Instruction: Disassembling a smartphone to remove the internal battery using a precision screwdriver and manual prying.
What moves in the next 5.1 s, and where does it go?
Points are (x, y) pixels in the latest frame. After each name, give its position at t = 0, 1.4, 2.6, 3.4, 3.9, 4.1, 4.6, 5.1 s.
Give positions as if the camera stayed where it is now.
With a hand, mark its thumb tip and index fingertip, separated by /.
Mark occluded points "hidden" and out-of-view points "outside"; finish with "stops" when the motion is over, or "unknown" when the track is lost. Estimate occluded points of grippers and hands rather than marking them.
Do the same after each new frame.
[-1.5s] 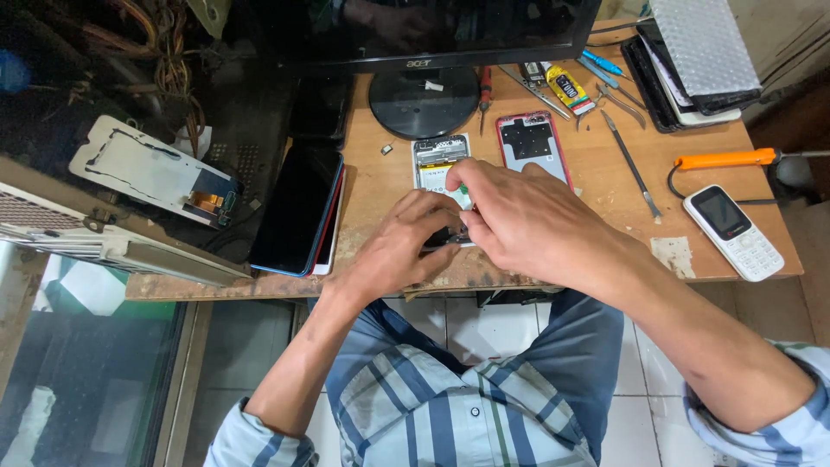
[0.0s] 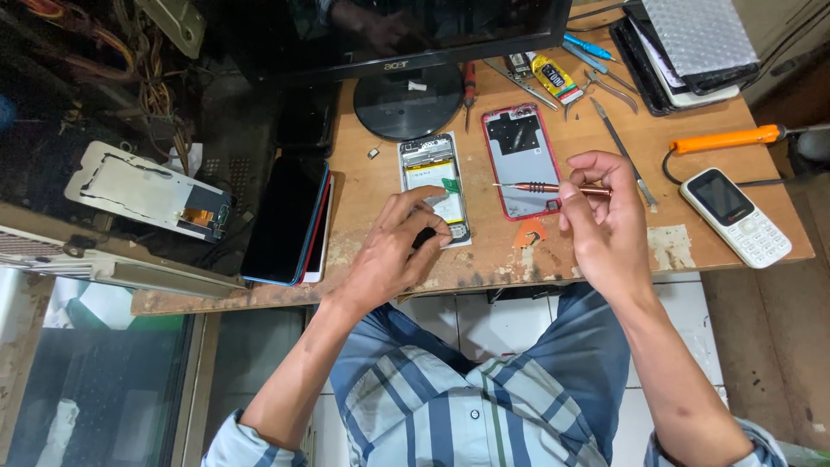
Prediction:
copper precision screwdriver: (551, 188) (572, 191) (541, 202) (495, 219) (488, 218) (463, 192) stops
left hand: (445, 239)/(442, 236) (445, 225)/(438, 221) (432, 251)/(431, 222) (427, 237)/(429, 205) (425, 236)/(421, 191) (427, 232)/(426, 193) stops
right hand: (571, 191)/(575, 162) (590, 192)/(600, 166) (559, 203)/(553, 198) (492, 226)/(495, 216) (490, 232)/(493, 220) (466, 244)/(475, 216) (458, 243)/(467, 213) (470, 252)/(468, 226)

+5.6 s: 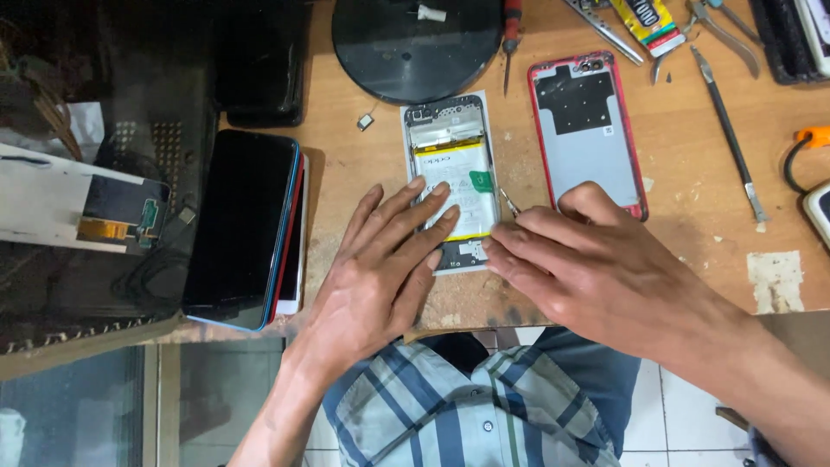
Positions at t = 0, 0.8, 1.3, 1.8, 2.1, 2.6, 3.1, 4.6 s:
copper precision screwdriver: (514, 209) (514, 209) (514, 209) (514, 209) (514, 209) (514, 209) (514, 209) (541, 252)
left hand: (433, 259)/(457, 216) (404, 265)/(449, 220) (406, 264)/(447, 221) (405, 265)/(444, 219) (404, 265)/(447, 221) (406, 265)/(448, 220) (407, 267)/(447, 225) (412, 251)/(437, 210)
right hand: (516, 256)/(493, 240) (464, 257)/(457, 254) (472, 269)/(449, 258) (478, 273)/(454, 256) (489, 255)/(453, 245) (471, 278)/(466, 257) (513, 280)/(476, 271) (572, 283)/(531, 248)

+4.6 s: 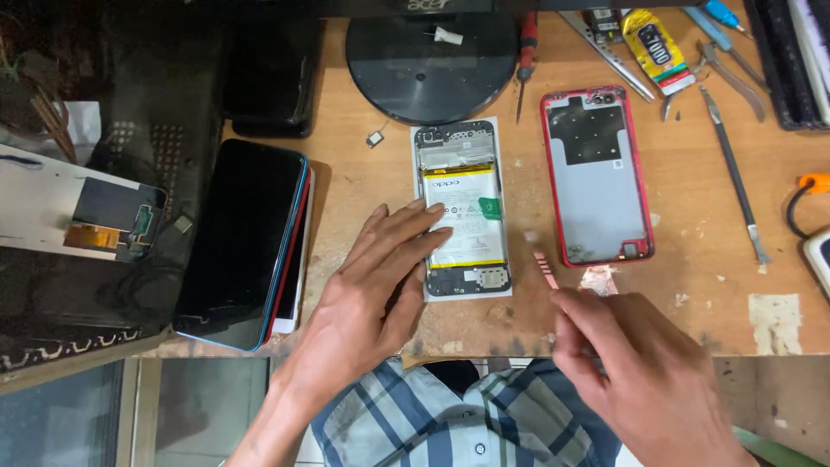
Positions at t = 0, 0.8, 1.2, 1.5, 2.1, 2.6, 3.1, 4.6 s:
copper precision screwdriver: (550, 279) (486, 232) (464, 235) (461, 237) (459, 236) (440, 257) hidden hidden
left hand: (420, 272)/(448, 232) (422, 279)/(435, 255) (421, 277)/(431, 256) (419, 276)/(429, 258) (421, 280)/(430, 255) (412, 290)/(429, 262) (416, 291)/(421, 285) (435, 277)/(404, 290)
right hand: (579, 311)/(540, 275) (446, 246)/(452, 235) (423, 253)/(430, 240) (417, 258)/(431, 246) (416, 251)/(430, 243) (394, 287)/(448, 267) (367, 271)/(456, 272) (395, 254)/(427, 258)

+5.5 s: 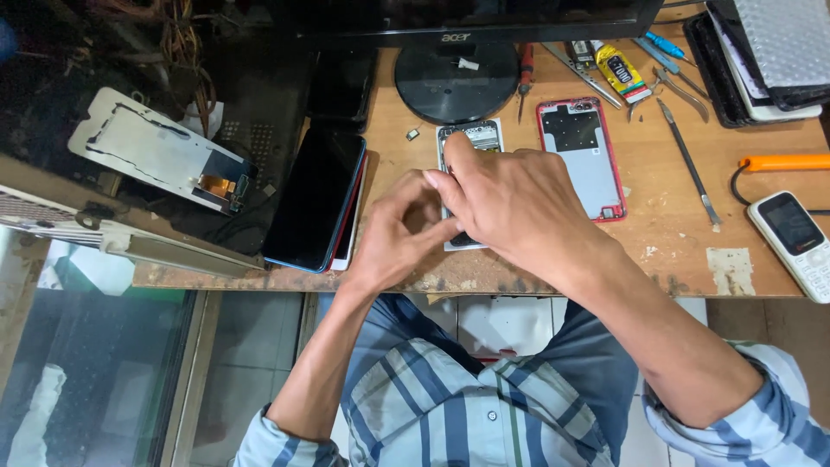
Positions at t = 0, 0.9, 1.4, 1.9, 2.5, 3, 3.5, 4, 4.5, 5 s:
copper precision screwdriver: (449, 175) (454, 189) (446, 187) (447, 183) (437, 186) (455, 191) (446, 179) (472, 185) (469, 192) (602, 167)
left hand: (464, 221)/(449, 206) (463, 216)/(455, 207) (442, 218)/(449, 219) (452, 212)/(467, 215) (458, 210)/(435, 217) (457, 216)/(456, 226) (458, 212)/(446, 207) (446, 236)/(450, 226) (450, 229)/(444, 226) (447, 222)/(445, 220)
right hand: (433, 178)/(464, 169) (419, 193)/(466, 168) (416, 187)/(452, 184) (435, 188)/(454, 179) (432, 212)/(451, 198) (442, 205)/(452, 194) (439, 200)/(443, 180) (464, 204)/(457, 189) (464, 209)/(456, 197) (582, 174)/(586, 160)

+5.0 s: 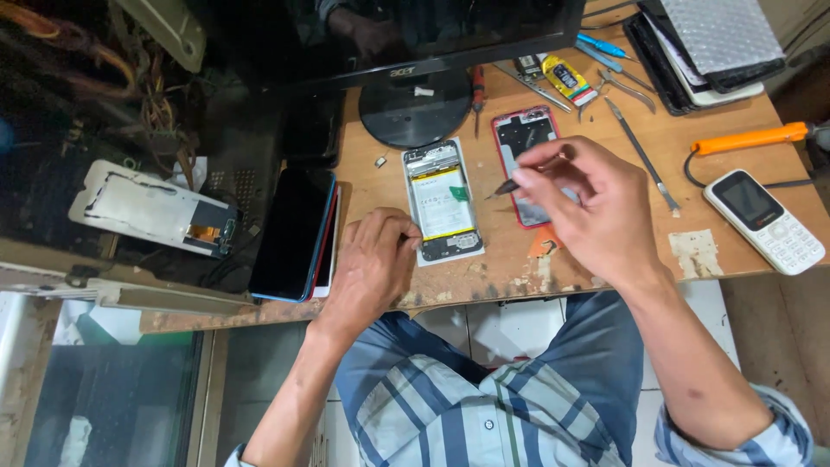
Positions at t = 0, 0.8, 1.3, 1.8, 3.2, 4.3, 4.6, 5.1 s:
copper precision screwdriver: (534, 173) (645, 162) (643, 164) (499, 179) (476, 166) (468, 239) (465, 231) (437, 256)
left hand: (413, 239)/(412, 237) (522, 215)/(526, 214) (449, 217)/(451, 209) (447, 257)/(446, 215) (451, 253)/(451, 214) (444, 241)/(442, 198) (437, 242)/(441, 200) (420, 260)/(437, 199)
right hand: (517, 181)/(520, 168) (641, 153)/(649, 150) (647, 155)/(649, 156) (489, 173)/(497, 177) (464, 152)/(473, 160) (470, 252)/(472, 224) (469, 253)/(476, 220) (454, 247)/(459, 245)

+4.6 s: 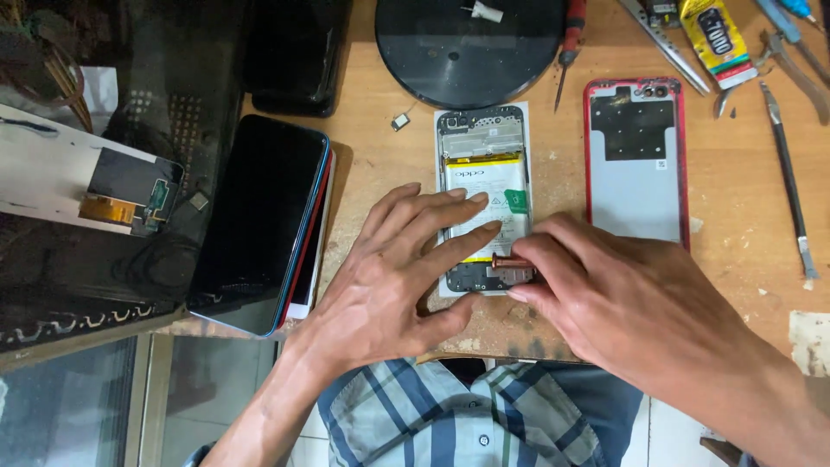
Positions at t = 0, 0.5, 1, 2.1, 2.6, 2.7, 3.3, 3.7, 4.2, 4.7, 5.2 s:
copper precision screwdriver: (514, 263) (468, 295) (469, 312) (497, 318) (473, 309) (474, 319) (492, 344) (570, 301) (570, 333) (555, 320) (562, 329)
left hand: (480, 294)/(496, 229) (448, 310)/(491, 226) (453, 311)/(491, 232) (456, 307)/(490, 241) (451, 312)/(489, 240) (452, 306)/(490, 241) (465, 308)/(492, 247) (478, 302)/(492, 246) (480, 287)/(493, 227) (492, 284)/(484, 245) (491, 287)/(488, 249)
right hand: (514, 297)/(532, 251) (495, 285)/(503, 286) (490, 297)/(484, 279) (526, 287)/(506, 285) (530, 303)/(502, 288) (523, 300)/(495, 289) (520, 297)/(497, 287) (554, 304)/(544, 263) (534, 300)/(550, 277) (527, 292)/(541, 261) (565, 302)/(547, 268)

